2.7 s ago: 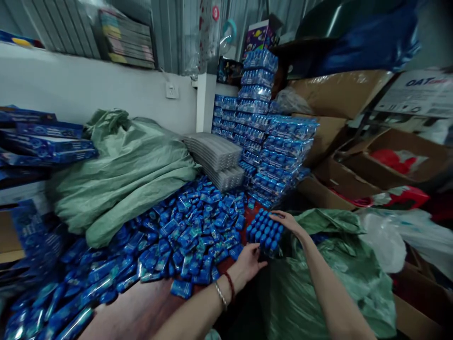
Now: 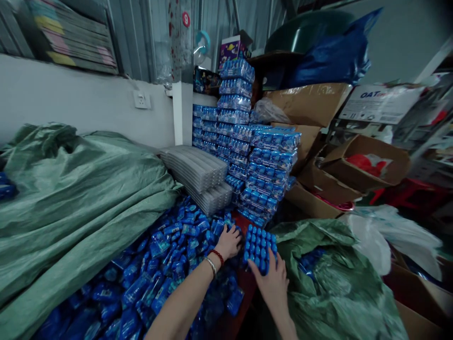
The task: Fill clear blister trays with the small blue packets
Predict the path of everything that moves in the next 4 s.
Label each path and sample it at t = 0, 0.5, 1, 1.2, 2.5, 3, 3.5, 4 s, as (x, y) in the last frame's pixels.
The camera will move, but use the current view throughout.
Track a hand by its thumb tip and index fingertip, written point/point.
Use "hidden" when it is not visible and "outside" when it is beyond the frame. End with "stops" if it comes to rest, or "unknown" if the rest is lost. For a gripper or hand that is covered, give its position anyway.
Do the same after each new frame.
blister tray full of blue packets: (259, 247) (256, 235) (255, 236) (254, 237) (245, 227) (244, 228) (240, 231) (240, 231)
left hand: (242, 245)/(242, 238) (241, 247)/(240, 240) (242, 251)/(240, 241) (242, 253)/(239, 241) (250, 259)/(245, 240) (230, 312)/(234, 283) outside/(214, 334) outside
right hand: (253, 258)/(267, 246) (253, 253)/(256, 235) unknown

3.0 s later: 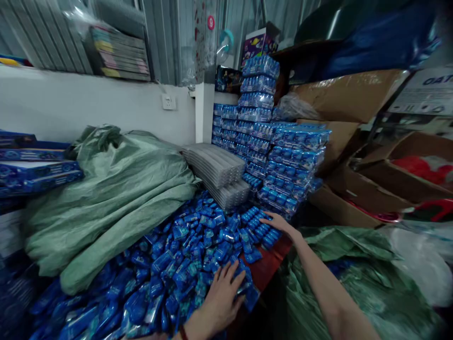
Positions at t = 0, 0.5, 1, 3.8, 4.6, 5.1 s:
clear blister tray: hidden hidden hidden (216, 207) outside outside
left hand: (242, 297)/(246, 273) outside/(226, 309) outside outside (129, 332)/(137, 302) (147, 308)/(147, 286)
right hand: (260, 221)/(260, 214) (260, 215)/(260, 213) (119, 328)/(105, 331) (224, 210)/(220, 205) (157, 314)/(145, 309) (168, 284)/(164, 291)

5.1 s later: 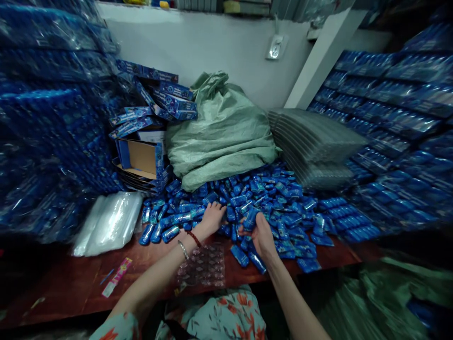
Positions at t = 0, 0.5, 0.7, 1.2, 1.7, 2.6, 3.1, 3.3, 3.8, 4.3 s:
small blue packet: hidden (217, 228) (202, 234) (187, 241) (186, 238) hidden hidden hidden (193, 244) (193, 244)
small blue packet: (250, 219) (222, 258) (222, 250) (215, 250) (207, 252) (206, 248) (201, 241) (200, 239) (203, 243) (203, 243)
left hand: (227, 221)/(226, 210) (218, 223)/(220, 217) (202, 227)/(200, 223) (192, 245)/(189, 236) (187, 242)/(189, 235) (186, 250)/(195, 247) (186, 246)/(199, 237) (190, 247)/(201, 239) (197, 232)/(200, 227) (198, 212)/(205, 204)
right hand: (256, 213)/(247, 217) (224, 263)/(222, 253) (223, 255)/(222, 247) (225, 254)/(221, 249) (216, 258)/(212, 251) (216, 253)/(209, 248) (214, 246)/(206, 240) (211, 240)/(201, 237) (215, 225)/(208, 216) (218, 221)/(216, 213)

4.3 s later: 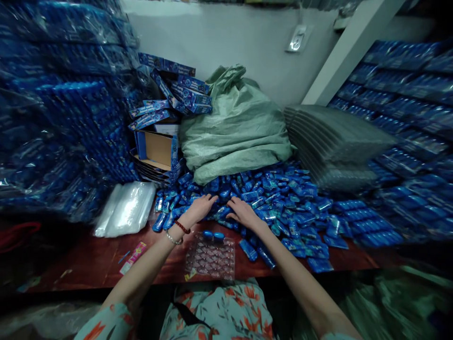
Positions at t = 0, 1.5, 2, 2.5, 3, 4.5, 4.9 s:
small blue packet: hidden (182, 222) (182, 222) (200, 250) hidden (202, 237) (202, 237)
small blue packet: hidden hidden (225, 215) (222, 242) (220, 248) (214, 237) (214, 237)
small blue packet: hidden hidden hidden hidden hidden (181, 225) (185, 247)
small blue packet: hidden hidden hidden hidden hidden (232, 216) (221, 247)
left hand: (209, 205)/(217, 197) (192, 230)/(196, 217) (179, 220)/(181, 215) (194, 257)/(199, 241) (199, 256)/(208, 248) (181, 226)/(177, 225) (177, 250)/(181, 243)
right hand: (229, 214)/(227, 207) (225, 232)/(221, 225) (230, 219)/(226, 214) (226, 247)/(219, 238) (222, 253)/(214, 247) (231, 220)/(238, 213) (231, 252)/(224, 246)

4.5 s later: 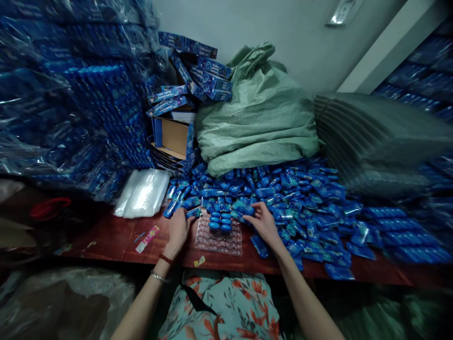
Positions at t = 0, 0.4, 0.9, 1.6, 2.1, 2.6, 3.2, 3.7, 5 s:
small blue packet: (193, 213) (197, 235) (214, 237) (213, 234) stops
small blue packet: (246, 210) (232, 239) (230, 237) (226, 235) stops
small blue packet: hidden hidden hidden hidden hidden (191, 207) (206, 244) (213, 247) (213, 238)
small blue packet: hidden hidden hidden hidden hidden (223, 199) (227, 248) (225, 246) (223, 238)
left hand: (193, 215)/(189, 214) (189, 237)/(192, 231) (206, 243)/(217, 235) (207, 241)/(220, 234) (206, 207)/(215, 202) (188, 214)/(191, 207) (198, 250)/(209, 241) (203, 255)/(214, 247) (202, 247)/(213, 235)
right hand: (244, 214)/(252, 207) (242, 246)/(235, 239) (236, 245)/(225, 241) (225, 244)/(218, 240) (229, 208)/(222, 204) (229, 206)/(223, 203) (236, 254)/(229, 247) (235, 249)/(225, 242) (233, 247)/(223, 234)

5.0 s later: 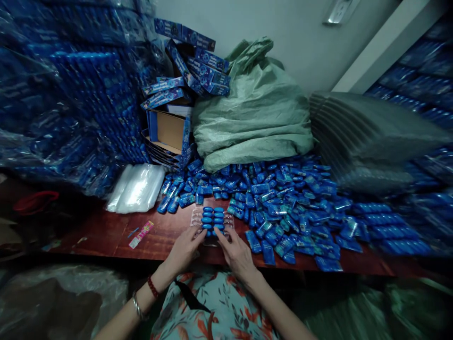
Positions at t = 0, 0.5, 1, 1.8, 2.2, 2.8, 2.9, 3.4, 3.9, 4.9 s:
small blue packet: hidden hidden hidden (186, 203) (177, 235) (183, 250) (189, 253) (205, 249) (203, 248) (205, 242)
small blue packet: hidden hidden hidden (201, 196) (249, 229) (223, 252) (224, 251) (220, 245) (216, 244) (217, 241)
left hand: (197, 242)/(208, 230) (175, 233)/(178, 228) (171, 232)/(175, 226) (183, 205)/(183, 202) (173, 237)/(173, 230) (185, 259)/(182, 245) (189, 258)/(188, 247) (199, 252)/(207, 247) (199, 250)/(203, 239) (200, 199)/(203, 192)
right hand: (228, 241)/(218, 229) (268, 268)/(272, 253) (256, 254)/(258, 240) (204, 191)/(196, 189) (246, 224)/(247, 217) (237, 265)/(225, 256) (238, 263)/(224, 252) (228, 249)/(215, 242) (224, 247)/(213, 237) (209, 198)/(203, 199)

